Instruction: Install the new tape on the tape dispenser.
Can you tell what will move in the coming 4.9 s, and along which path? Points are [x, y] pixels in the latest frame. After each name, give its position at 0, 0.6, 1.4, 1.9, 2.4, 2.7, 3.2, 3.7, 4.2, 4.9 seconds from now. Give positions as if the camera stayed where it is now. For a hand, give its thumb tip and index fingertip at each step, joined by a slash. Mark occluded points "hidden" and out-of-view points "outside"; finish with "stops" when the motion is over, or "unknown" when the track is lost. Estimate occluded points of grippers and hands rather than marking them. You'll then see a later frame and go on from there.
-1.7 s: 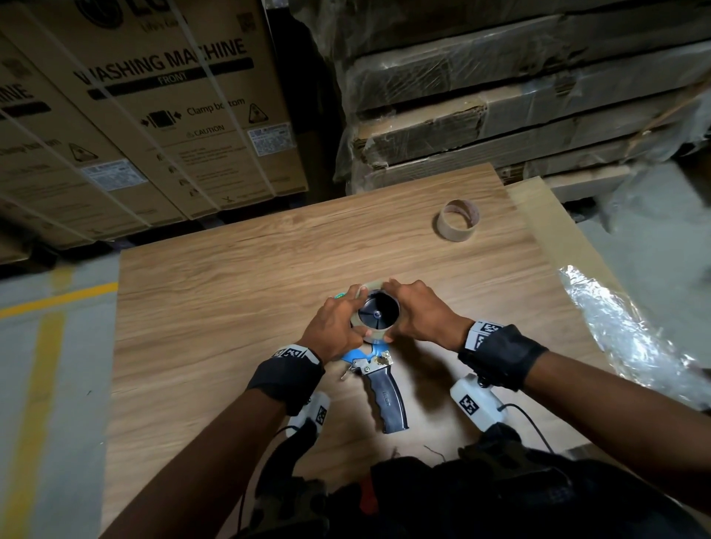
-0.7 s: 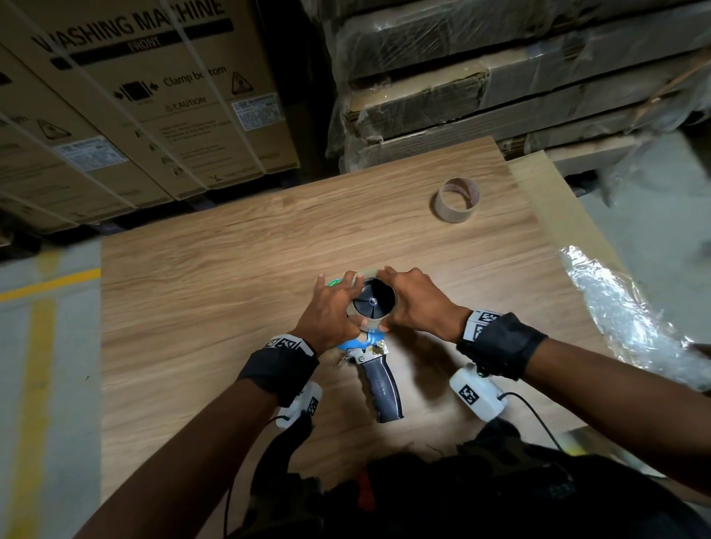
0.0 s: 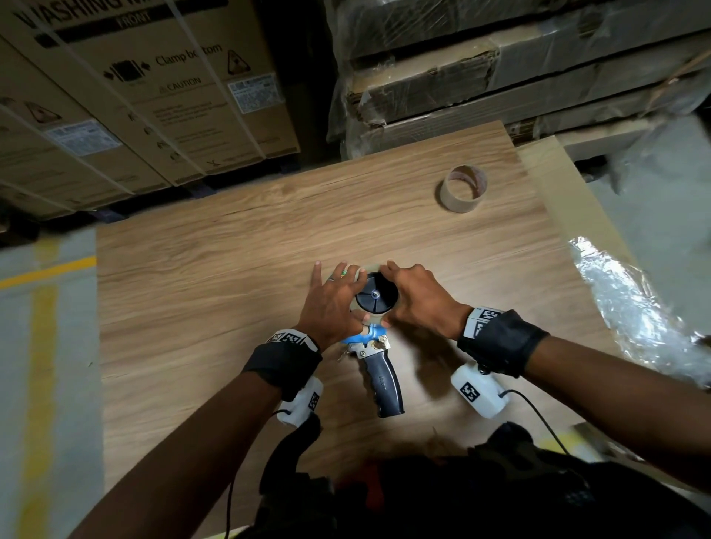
clear tape roll: [374, 296] [373, 296] [375, 296] [375, 300] [370, 299] [370, 302] [362, 311] [359, 313] stops
blue tape dispenser with black handle: [370, 345] [370, 345] [370, 348] [367, 351] [366, 350] [362, 352] [354, 358] [353, 361] [350, 358] [330, 349]
left hand: [365, 314]/[364, 270] [366, 313]/[364, 269] [352, 331]/[345, 315] [347, 331]/[341, 329] [345, 339]/[337, 338] [340, 345]/[334, 345] [321, 364]/[319, 366] [293, 366]/[312, 338] [298, 353]/[310, 324] [296, 350]/[308, 319]
right hand: [382, 326]/[382, 283] [378, 327]/[383, 282] [367, 377]/[388, 363] [354, 383]/[354, 384] [355, 376]/[356, 380] [353, 378]/[351, 386] [346, 385]/[343, 393] [345, 385]/[344, 391] [344, 377]/[371, 344] [318, 373]/[328, 368]

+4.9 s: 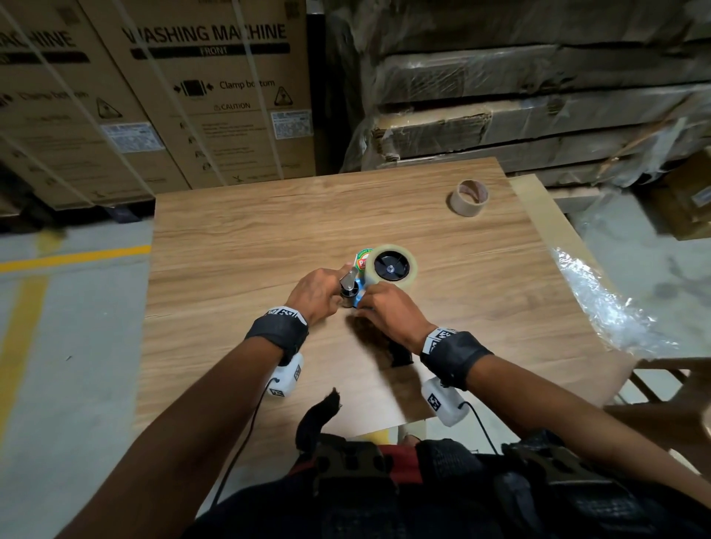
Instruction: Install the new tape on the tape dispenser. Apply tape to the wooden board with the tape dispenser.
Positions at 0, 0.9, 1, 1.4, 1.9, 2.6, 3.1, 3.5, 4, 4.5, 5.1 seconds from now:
clear tape roll: [391, 267] [391, 267] [391, 267] [389, 273] [396, 268] [423, 266] [434, 271] [442, 273] [443, 261] [429, 265] [417, 301]
blue tape dispenser with black handle: [367, 298] [383, 308] [385, 307] [383, 311] [391, 289] [414, 285] [421, 292] [430, 301] [424, 296] [414, 310] [408, 343]
left hand: [333, 302]/[344, 279] [337, 300]/[348, 270] [338, 301]/[350, 268] [334, 307]/[351, 277] [343, 275]/[346, 279] [359, 264]/[359, 267] [363, 268]/[364, 269] [354, 296]/[371, 274] [371, 323]/[378, 307] [368, 339]/[377, 303] [367, 362]/[372, 322]
right hand: [358, 312]/[364, 313] [400, 304]/[404, 323] [389, 314]/[397, 341] [372, 331]/[376, 336] [386, 300]/[387, 306] [419, 293]/[418, 302] [432, 304]/[432, 313] [427, 319]/[432, 328] [417, 324]/[420, 332] [405, 333]/[416, 351] [401, 364]/[413, 371]

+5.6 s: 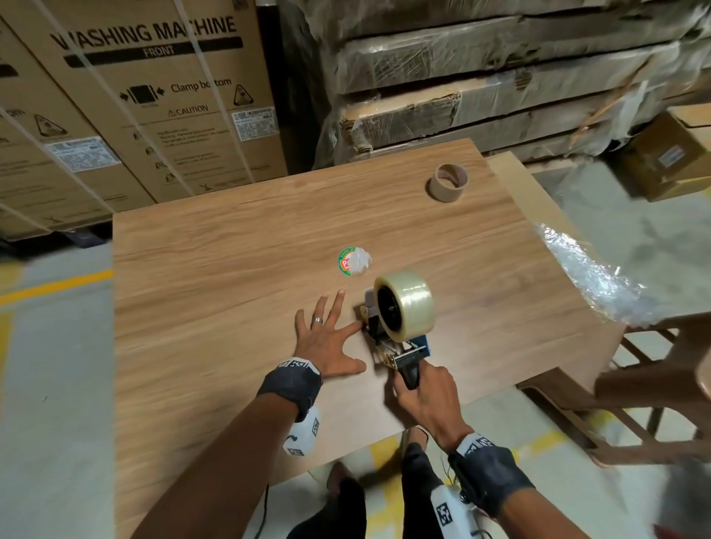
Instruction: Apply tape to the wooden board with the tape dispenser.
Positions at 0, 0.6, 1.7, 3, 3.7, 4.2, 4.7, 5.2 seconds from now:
clear tape roll: [402, 306] [398, 311] [407, 330] [417, 354] [420, 361] [432, 388] [433, 388] [443, 413]
blue tape dispenser with black handle: [401, 351] [401, 357] [412, 376] [423, 406] [427, 416] [440, 442] [441, 444] [454, 471]
left hand: [362, 369]/[363, 327] [349, 368]/[360, 326] [346, 364]/[365, 330] [347, 369]/[375, 324] [352, 388]/[378, 349] [359, 395]/[385, 345] [380, 431]/[385, 373] [397, 416]/[394, 371]
right hand: [396, 375]/[416, 386] [396, 383]/[413, 389] [402, 397]/[418, 409] [421, 430]/[418, 445] [426, 441]/[424, 460] [437, 470]/[432, 484] [439, 472]/[435, 488] [451, 504]/[449, 524]

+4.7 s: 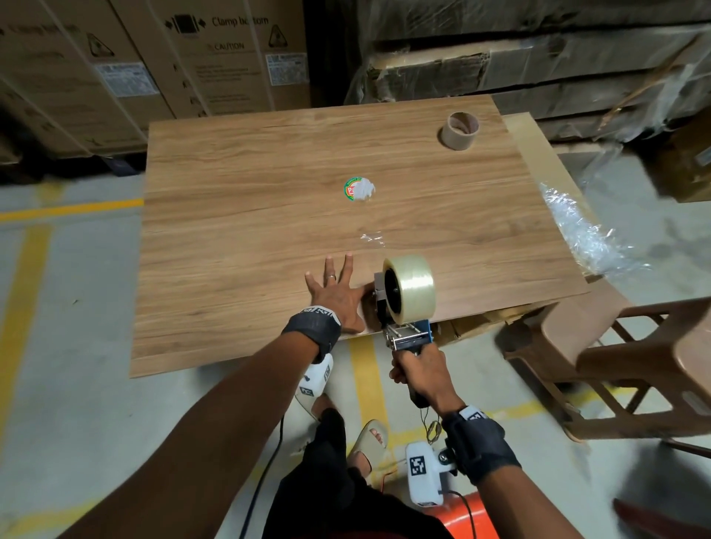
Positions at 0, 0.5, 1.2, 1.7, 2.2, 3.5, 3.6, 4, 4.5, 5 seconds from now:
clear tape roll: [408, 289] [413, 308] [413, 331] [404, 326] [394, 329] [478, 275] [477, 263] [456, 213] [430, 162] [415, 141]
blue tape dispenser with black handle: [408, 336] [414, 356] [414, 379] [408, 374] [404, 374] [463, 330] [459, 317] [431, 264] [402, 203] [386, 181]
left hand: [358, 328]/[370, 284] [375, 317]/[378, 280] [373, 319]/[381, 293] [364, 325]/[377, 296] [356, 331]/[372, 305] [371, 330]/[362, 289] [369, 315]/[359, 276] [374, 278]/[368, 239] [358, 228]/[356, 189] [348, 205]/[347, 197]
right hand: [401, 357]/[397, 369] [407, 380]/[403, 394] [408, 405]/[404, 416] [400, 400]/[399, 411] [398, 400]/[402, 404] [449, 358]/[441, 370] [441, 348]/[431, 355] [412, 290]/[408, 284] [386, 229]/[386, 230] [371, 208]/[368, 212]

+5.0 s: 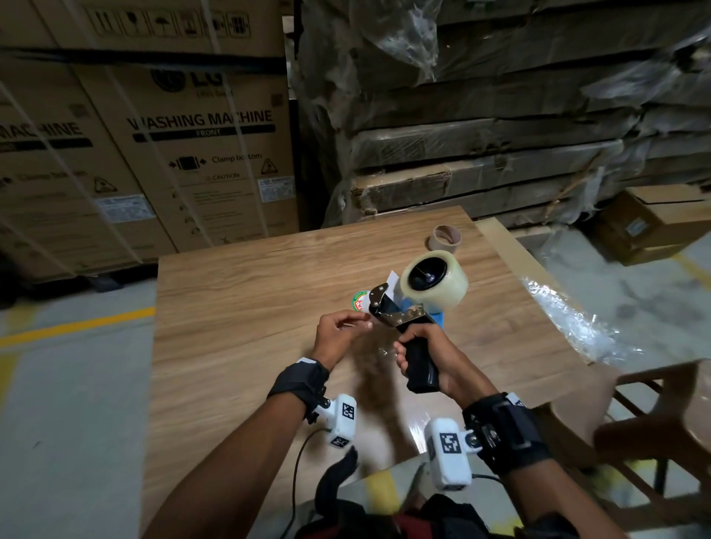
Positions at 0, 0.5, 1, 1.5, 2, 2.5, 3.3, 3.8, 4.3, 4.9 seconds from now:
clear tape roll: [433, 280] [440, 266] [470, 253] [501, 244] [506, 245] [506, 248] [501, 250] [500, 254] stops
blue tape dispenser with black handle: [412, 316] [421, 298] [452, 282] [480, 265] [487, 266] [487, 268] [483, 270] stops
left hand: [368, 329]/[365, 320] [370, 312]/[369, 308] [401, 291]/[401, 288] [417, 284]/[413, 277] [428, 282]/[423, 272] [420, 278]/[420, 278] [423, 289]/[421, 266] [419, 287]/[425, 274] [420, 288]/[424, 283] [420, 287]/[416, 281]
right hand: [400, 340]/[400, 346] [413, 321]/[412, 325] [442, 305]/[444, 309] [471, 284]/[471, 285] [480, 281]/[477, 282] [479, 284]/[478, 284] [475, 287]/[475, 287] [474, 289]/[473, 290] stops

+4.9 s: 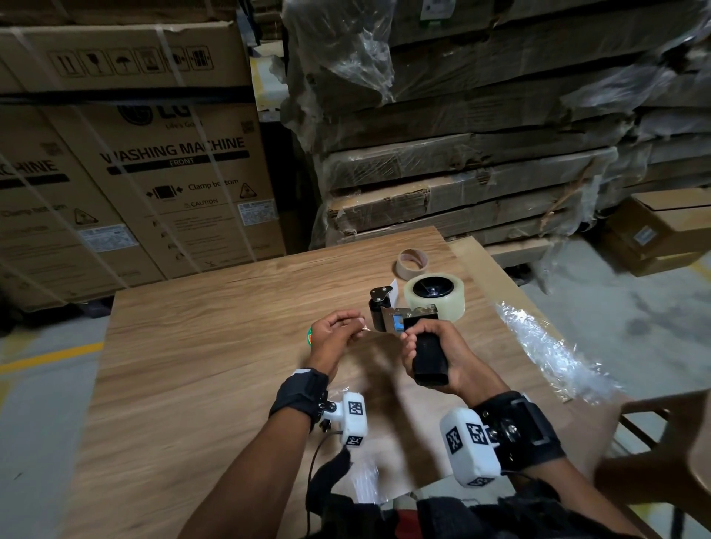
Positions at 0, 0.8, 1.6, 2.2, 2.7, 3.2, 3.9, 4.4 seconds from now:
clear tape roll: [433, 295] [435, 293] [437, 296] [431, 299] [421, 299] [392, 284] [364, 270] [362, 266]
blue tape dispenser with black handle: [414, 316] [414, 315] [413, 316] [410, 318] [403, 317] [377, 302] [353, 288] [354, 290]
left hand: [363, 324]/[360, 317] [372, 333]/[380, 321] [366, 338]/[372, 317] [357, 323]/[360, 321] [343, 314]/[345, 320] [327, 327]/[330, 325] [268, 324]/[276, 322] [273, 322]/[281, 319]

